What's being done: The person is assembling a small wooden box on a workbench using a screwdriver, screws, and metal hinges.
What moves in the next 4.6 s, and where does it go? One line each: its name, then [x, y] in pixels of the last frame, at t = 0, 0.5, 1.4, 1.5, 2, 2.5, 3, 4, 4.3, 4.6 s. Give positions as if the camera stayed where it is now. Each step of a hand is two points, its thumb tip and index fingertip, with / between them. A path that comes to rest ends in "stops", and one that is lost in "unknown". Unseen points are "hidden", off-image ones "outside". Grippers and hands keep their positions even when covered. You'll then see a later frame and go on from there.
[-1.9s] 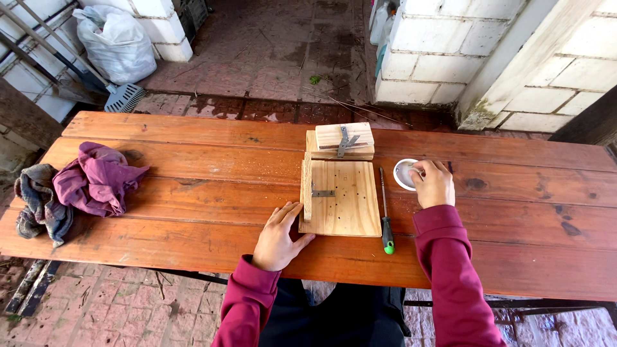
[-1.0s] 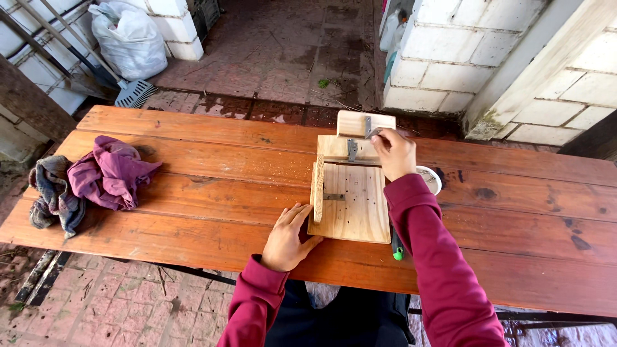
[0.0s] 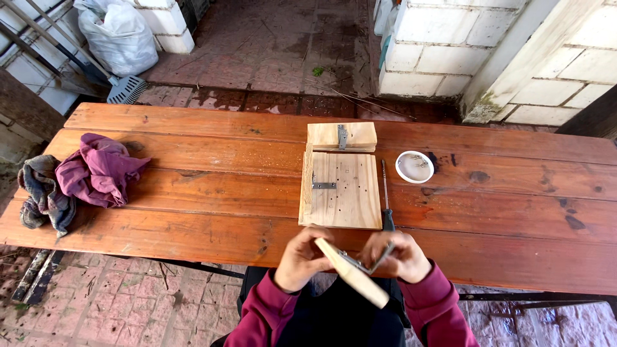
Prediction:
wooden box base with attached side: [341, 190] [341, 190] [341, 190] [341, 190] [342, 186] [338, 195] [337, 195] [327, 206] stops
wooden side panel with metal bracket: [352, 273] [342, 228] [344, 220] [344, 219] [337, 219] [323, 221] [311, 222] [286, 198] [283, 191] [278, 192]
left hand: [336, 266]/[330, 236] [322, 235]/[315, 224] [322, 219]/[308, 209] [322, 220]/[308, 212] [314, 216]/[302, 206] [304, 217]/[293, 212] [347, 244]/[297, 217] [295, 229]/[276, 197] [289, 217]/[273, 188] [281, 219]/[269, 190]
right hand: [377, 259]/[373, 258] [361, 240]/[357, 221] [375, 201]/[368, 194] [377, 180]/[371, 179] [370, 175]/[372, 161] [373, 191]/[372, 178] [367, 200]/[372, 179] [350, 247]/[364, 211] [341, 252]/[360, 216] [345, 252]/[365, 214]

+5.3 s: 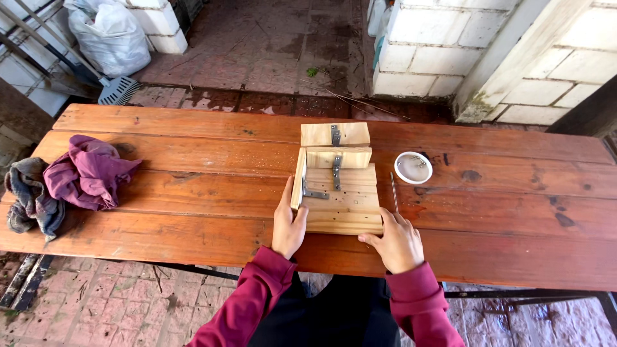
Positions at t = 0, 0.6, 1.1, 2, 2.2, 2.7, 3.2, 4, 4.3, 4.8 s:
small metal screw: hidden hidden hidden [338, 182] [317, 187] [315, 190] [313, 190] hidden hidden [312, 191]
right hand: [360, 238]/[379, 211] [400, 162]/[401, 159] [400, 164]/[398, 161] [344, 181]/[339, 177] [322, 189]/[320, 185] [322, 191]/[323, 186] [318, 192]/[321, 191] [314, 193]/[319, 192] stops

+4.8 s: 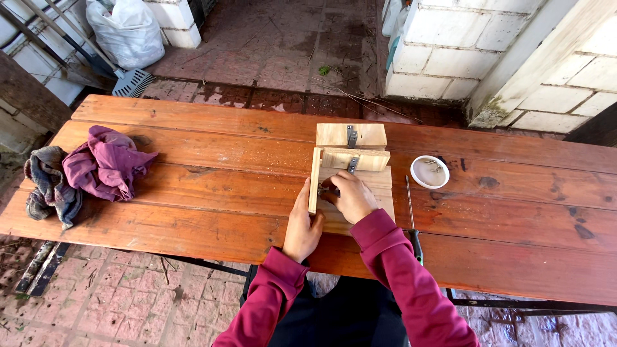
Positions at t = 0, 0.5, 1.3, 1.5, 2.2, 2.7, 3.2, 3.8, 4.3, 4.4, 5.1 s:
small metal screw: hidden hidden hidden hidden [438, 164] hidden hidden [338, 186] stops
right hand: [323, 193]/[329, 189] [322, 192]/[328, 188] [325, 192]/[330, 189] [325, 194]/[328, 188] [443, 167]/[441, 164] [435, 169]/[441, 170] [382, 168]/[382, 163] [345, 189]/[343, 185] [342, 186]/[346, 183] [345, 186]/[346, 184] [403, 226]/[419, 214]

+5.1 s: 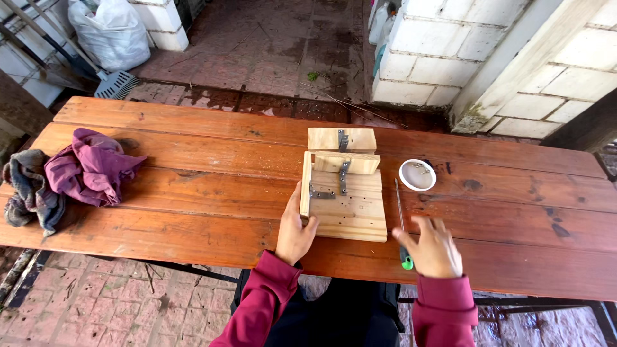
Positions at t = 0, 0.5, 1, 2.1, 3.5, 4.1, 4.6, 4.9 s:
screwdriver with green and black handle: [402, 226] [443, 198] [367, 163] [349, 165] [345, 173] [348, 168] [347, 166] [352, 162]
right hand: [394, 230]/[409, 218] [435, 183]/[467, 164] [394, 148]/[368, 145] [335, 149]/[347, 138] [342, 147]/[341, 132] [334, 145]/[338, 133] [338, 157]/[330, 142] [346, 157]/[340, 142]

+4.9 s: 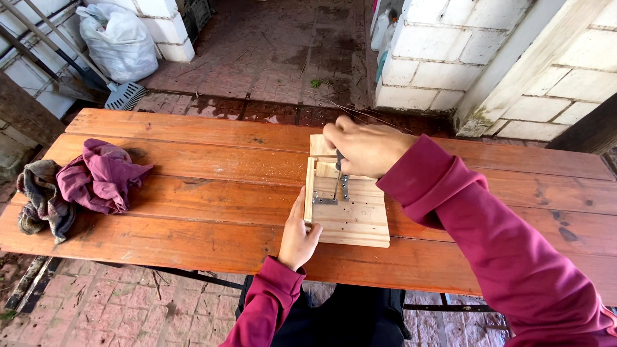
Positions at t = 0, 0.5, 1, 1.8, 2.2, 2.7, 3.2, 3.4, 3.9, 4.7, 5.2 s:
screwdriver with green and black handle: [339, 169] [344, 175] [337, 178] [339, 172] [339, 173] [337, 181] [335, 179] [339, 177] [339, 181] [338, 183] [336, 186]
right hand: [342, 163]/[335, 149] [338, 156]/[345, 152] [332, 155]/[334, 140] [342, 157]/[338, 145] [334, 158]/[337, 143] [337, 157]/[341, 142] [339, 165]/[331, 149] [337, 162]/[341, 157] [337, 162]/[345, 160] [338, 155]/[341, 153] [339, 160]/[343, 153]

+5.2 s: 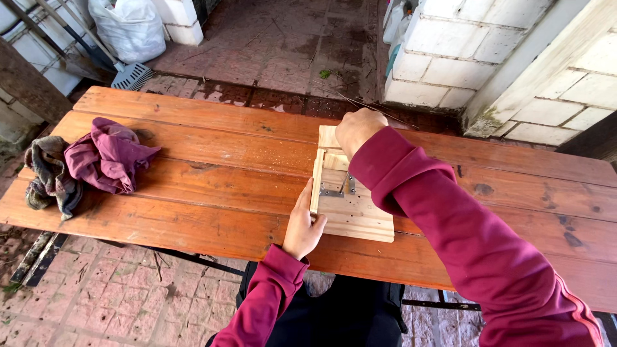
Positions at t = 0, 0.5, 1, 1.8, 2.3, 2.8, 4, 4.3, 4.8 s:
screwdriver with green and black handle: [344, 178] [347, 177] [342, 183] [344, 181] [344, 174] [345, 175] [335, 182] [329, 185] [318, 184]
left hand: [318, 220]/[312, 179] [318, 219]/[312, 178] [318, 219]/[311, 178] [318, 219]/[312, 178] [319, 217]/[311, 177] [319, 217]/[312, 177] [319, 217]/[311, 177] [319, 217]/[310, 178] [330, 181]/[328, 171]
right hand: [349, 153]/[354, 145] [353, 153]/[360, 147] [341, 143]/[342, 141] [340, 157]/[344, 150] [358, 163]/[362, 165] [354, 171]/[356, 169] [342, 174]/[348, 173] [329, 157]/[331, 165] [300, 136]/[306, 129]

